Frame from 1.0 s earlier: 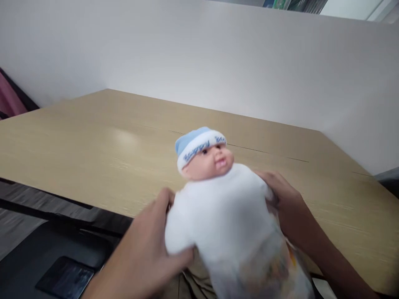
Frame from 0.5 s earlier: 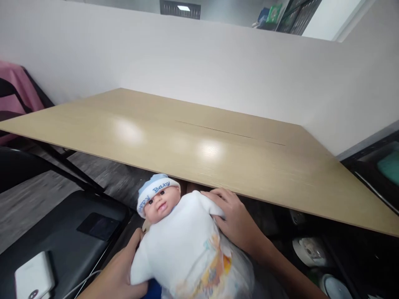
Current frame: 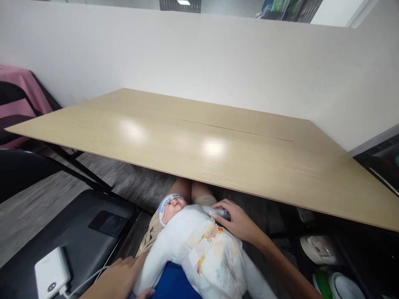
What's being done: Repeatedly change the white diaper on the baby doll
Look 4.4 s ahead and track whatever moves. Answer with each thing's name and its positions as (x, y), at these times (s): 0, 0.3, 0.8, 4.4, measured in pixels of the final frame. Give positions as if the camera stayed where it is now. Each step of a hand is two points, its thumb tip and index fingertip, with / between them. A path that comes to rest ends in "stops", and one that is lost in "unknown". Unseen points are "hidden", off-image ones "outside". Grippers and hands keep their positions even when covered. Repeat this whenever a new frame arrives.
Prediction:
baby doll in white outfit: (201, 247) (204, 244) (206, 243) (193, 244)
white diaper with orange print: (218, 262) (220, 263) (222, 265) (210, 196)
left hand: (149, 288)/(157, 253) (186, 255)/(197, 220) (212, 252)/(211, 243) (237, 271)/(236, 264)
right hand: (215, 217)/(211, 211) (216, 227)/(212, 228) (219, 221)/(217, 219) (242, 195)/(238, 196)

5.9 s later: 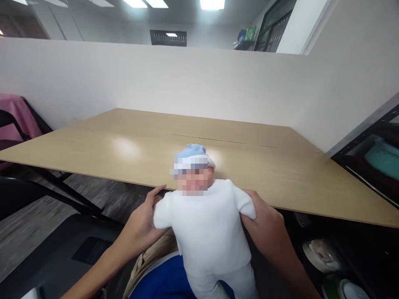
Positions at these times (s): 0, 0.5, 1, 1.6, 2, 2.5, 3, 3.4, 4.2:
baby doll in white outfit: (211, 245) (211, 205) (207, 172) (208, 146) (208, 143) (207, 142) (205, 139) stops
white diaper with orange print: (203, 207) (203, 207) (203, 207) (203, 207) (203, 207) (203, 207) (203, 207) (207, 229) (205, 215)
left hand: (168, 222)/(163, 192) (175, 187)/(177, 175) (184, 156)/(178, 155) (190, 138)/(183, 135) (187, 137)/(183, 132) (185, 138)/(180, 130) (192, 213)/(193, 216) (198, 217)/(194, 225) (198, 243)/(192, 241)
right hand: (240, 208)/(234, 196) (246, 195)/(245, 188) (233, 164)/(236, 167) (224, 143)/(230, 145) (225, 141)/(228, 140) (226, 142)/(231, 136) (226, 220)/(217, 216) (216, 218)/(216, 223) (215, 238)/(219, 228)

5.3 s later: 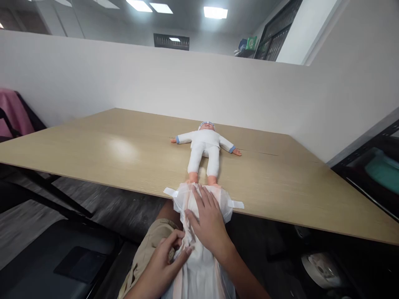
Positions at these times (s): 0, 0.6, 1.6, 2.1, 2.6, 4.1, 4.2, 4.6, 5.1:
baby doll in white outfit: (206, 145) (206, 145) (205, 132) (205, 132) (205, 132) (204, 142) stops
white diaper with orange print: (201, 237) (196, 227) (204, 203) (204, 183) (203, 166) (203, 164) (203, 164) (206, 157) (206, 146)
left hand: (190, 243)/(189, 242) (184, 175)/(202, 166) (216, 146)/(223, 141) unknown
right hand: (188, 209)/(192, 186) (190, 209)/(191, 188) (196, 178)/(193, 165) unknown

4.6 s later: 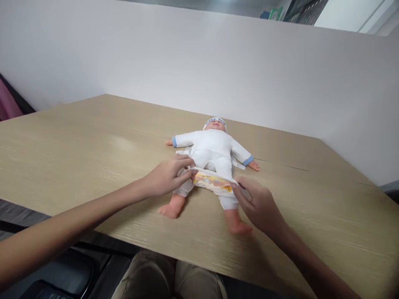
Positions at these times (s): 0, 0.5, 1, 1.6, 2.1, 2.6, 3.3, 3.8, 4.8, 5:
white diaper with orange print: (213, 179) (213, 155) (214, 165) (212, 170) (211, 170) (210, 168) (212, 164) (210, 164) (211, 166) (212, 168)
left hand: (196, 170)/(193, 174) (206, 138)/(205, 141) (196, 130)/(198, 138) (237, 166)/(232, 155) (233, 166)/(233, 149) (230, 157)/(235, 139) (183, 158)/(179, 156) (189, 145)/(182, 151) (180, 152)/(175, 158) (183, 150)/(177, 157)
right hand: (233, 183)/(230, 188) (225, 141)/(223, 146) (239, 157)/(242, 158) (240, 173)/(249, 180) (230, 146)/(233, 156) (228, 166)/(223, 150) (214, 150)/(209, 146) (194, 154)/(196, 146) (193, 153)/(190, 150) (193, 156)/(192, 161)

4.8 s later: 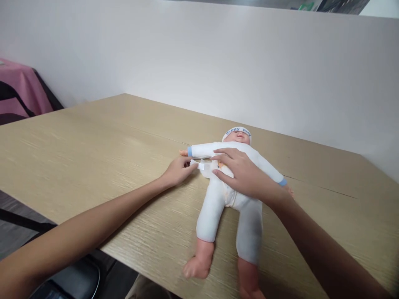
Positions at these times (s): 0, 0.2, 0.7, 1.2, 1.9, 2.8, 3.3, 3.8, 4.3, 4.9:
left hand: (197, 164)/(191, 170) (202, 163)/(194, 169) (220, 157)/(212, 164) (230, 158)/(225, 167) (237, 158)/(233, 157) (247, 176)/(251, 155) (228, 184)/(236, 163) (224, 221)/(220, 219) (227, 201)/(218, 204) (226, 198)/(219, 192)
right hand: (216, 170)/(211, 164) (214, 172)/(212, 177) (221, 146)/(210, 147) (223, 138)/(209, 140) (247, 166)/(259, 176) (252, 174)/(251, 171) (249, 191)/(246, 167) (247, 228)/(243, 228) (236, 214)/(235, 208) (236, 211)/(242, 203)

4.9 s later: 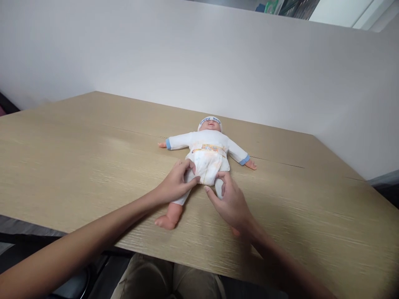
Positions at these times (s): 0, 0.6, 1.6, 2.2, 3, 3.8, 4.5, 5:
baby doll in white outfit: (208, 155) (208, 155) (208, 155) (208, 155) (208, 156) outside outside outside
white diaper with orange print: (208, 164) (208, 165) (208, 166) (209, 166) (209, 166) outside outside outside
left hand: (200, 177)/(195, 173) (201, 177)/(196, 169) (201, 172)/(199, 171) (198, 166)/(197, 172) (182, 149)/(179, 139) outside/(156, 280) unknown
right hand: (209, 186)/(214, 179) (216, 181)/(219, 179) (215, 179)/(215, 180) (213, 180)/(215, 183) (239, 168)/(245, 156) (249, 223)/(238, 200) outside outside

